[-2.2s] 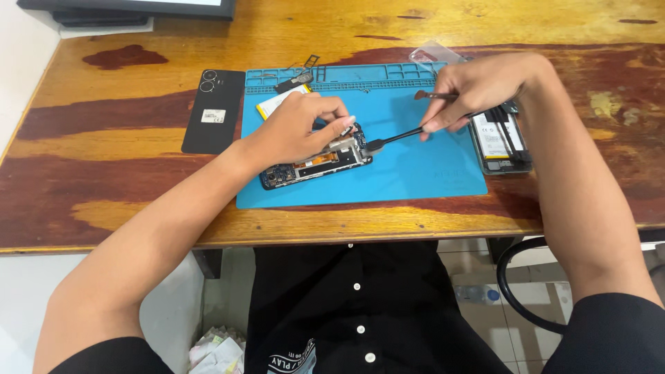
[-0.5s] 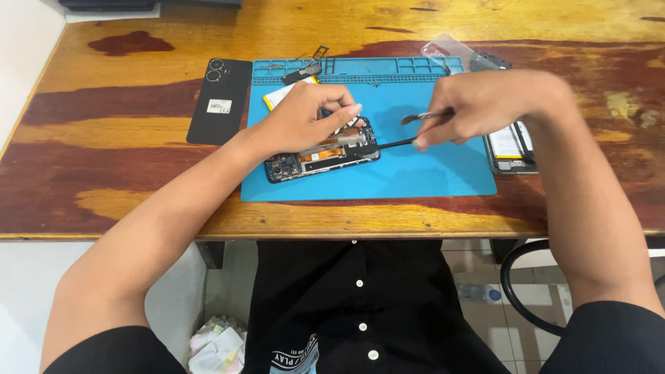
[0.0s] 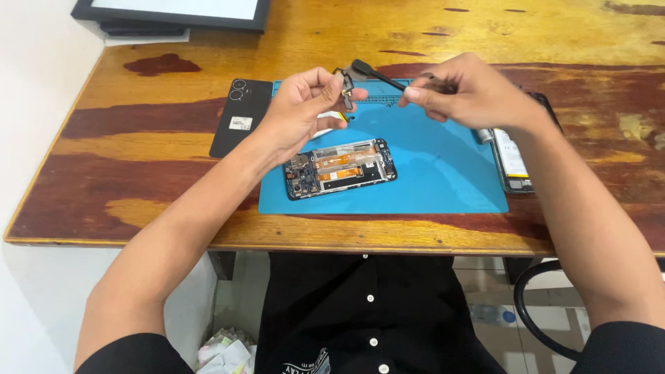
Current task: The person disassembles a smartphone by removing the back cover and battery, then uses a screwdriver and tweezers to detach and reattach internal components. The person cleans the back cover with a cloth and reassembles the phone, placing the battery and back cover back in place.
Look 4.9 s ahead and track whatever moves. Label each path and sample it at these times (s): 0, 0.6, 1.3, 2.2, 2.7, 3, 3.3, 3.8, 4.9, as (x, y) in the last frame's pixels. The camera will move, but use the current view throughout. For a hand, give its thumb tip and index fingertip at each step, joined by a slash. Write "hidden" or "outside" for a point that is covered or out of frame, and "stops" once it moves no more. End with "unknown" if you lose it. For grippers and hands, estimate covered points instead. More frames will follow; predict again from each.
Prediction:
black cleaning brush: (390, 81) (374, 93) (378, 115) (377, 90) (371, 99) (357, 94) (359, 88) (385, 105) (383, 108)
metal tweezers: (436, 83) (426, 100) (430, 116) (420, 116) (414, 115) (394, 121) (393, 121) (398, 118) hidden
small charging circuit board: (346, 89) (337, 83) (323, 78) (340, 92) (336, 84) (319, 66) (317, 63) (328, 82) (383, 149)
left hand: (339, 79)/(341, 95) (329, 76)/(342, 66) (314, 75)/(330, 68) (336, 77)/(333, 95) (335, 88)/(344, 81) (321, 74)/(326, 68) (312, 65)/(322, 59) (334, 89)/(334, 76) (372, 155)/(380, 150)
right hand: (408, 96)/(406, 106) (394, 106)/(395, 116) (397, 120)/(409, 131) (391, 105)/(405, 113) (387, 114)/(405, 125) (370, 116)/(392, 129) (366, 109)/(389, 129) (391, 122)/(404, 121) (379, 171)/(366, 132)

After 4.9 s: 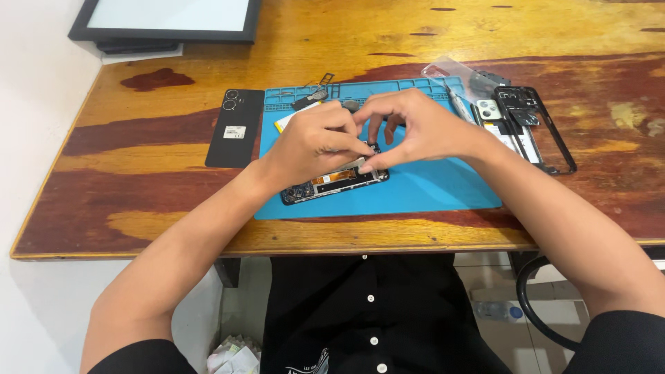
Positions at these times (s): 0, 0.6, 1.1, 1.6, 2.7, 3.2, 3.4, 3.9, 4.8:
left hand: (363, 159)/(369, 153) (363, 145)/(365, 119) (359, 178)/(366, 150) (364, 167)/(366, 152) (364, 186)/(374, 174) (362, 187)/(377, 178) (357, 187)/(373, 178) (365, 206)/(371, 181) (365, 197)/(368, 174)
right hand: (369, 174)/(355, 136) (389, 177)/(377, 143) (386, 189)/(379, 155) (384, 182)/(374, 158) (384, 169)/(370, 153) (383, 163)/(371, 152) (385, 170)/(371, 151) (382, 178)/(371, 148) (380, 179)/(373, 149)

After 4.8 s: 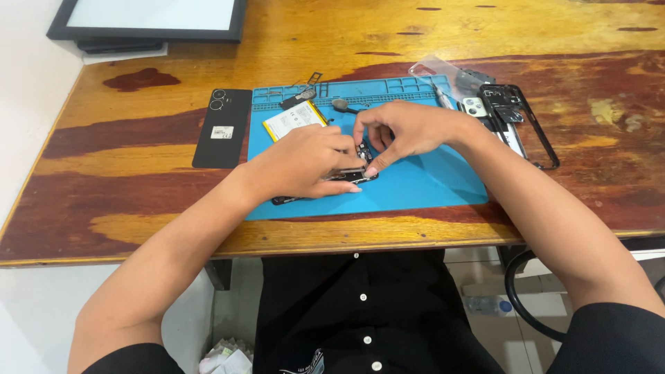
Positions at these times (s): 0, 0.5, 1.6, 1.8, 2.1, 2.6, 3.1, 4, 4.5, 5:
left hand: (355, 195)/(359, 172) (358, 195)/(355, 178) (354, 195)/(357, 176) (354, 196)/(357, 174) (354, 195)/(358, 175) (352, 194)/(359, 176) (354, 193)/(358, 176) (357, 193)/(361, 172) (356, 193)/(365, 172) (335, 199)/(333, 133)
right hand: (371, 177)/(363, 147) (370, 175)/(361, 146) (373, 181)/(365, 154) (374, 180)/(363, 153) (375, 179)/(364, 152) (373, 180)/(367, 158) (371, 178)/(372, 160) (393, 165)/(377, 168) (398, 167)/(372, 173) (397, 143)/(385, 146)

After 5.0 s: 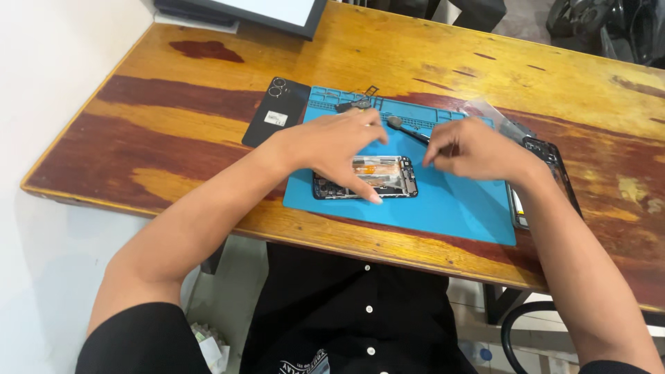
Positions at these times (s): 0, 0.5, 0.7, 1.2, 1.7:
opened smartphone chassis: (365, 178) (373, 192) (379, 198) stops
small charging circuit board: (409, 177) (420, 197) (426, 210) (422, 214) (421, 215)
left hand: (372, 204)/(381, 142) (367, 215)/(386, 170) (371, 226)/(392, 177) (367, 192)/(344, 162) (363, 210)/(350, 165)
right hand: (438, 166)/(425, 166) (438, 143)/(431, 135) (437, 144)/(430, 136) (398, 204)/(384, 165) (397, 222)/(382, 168)

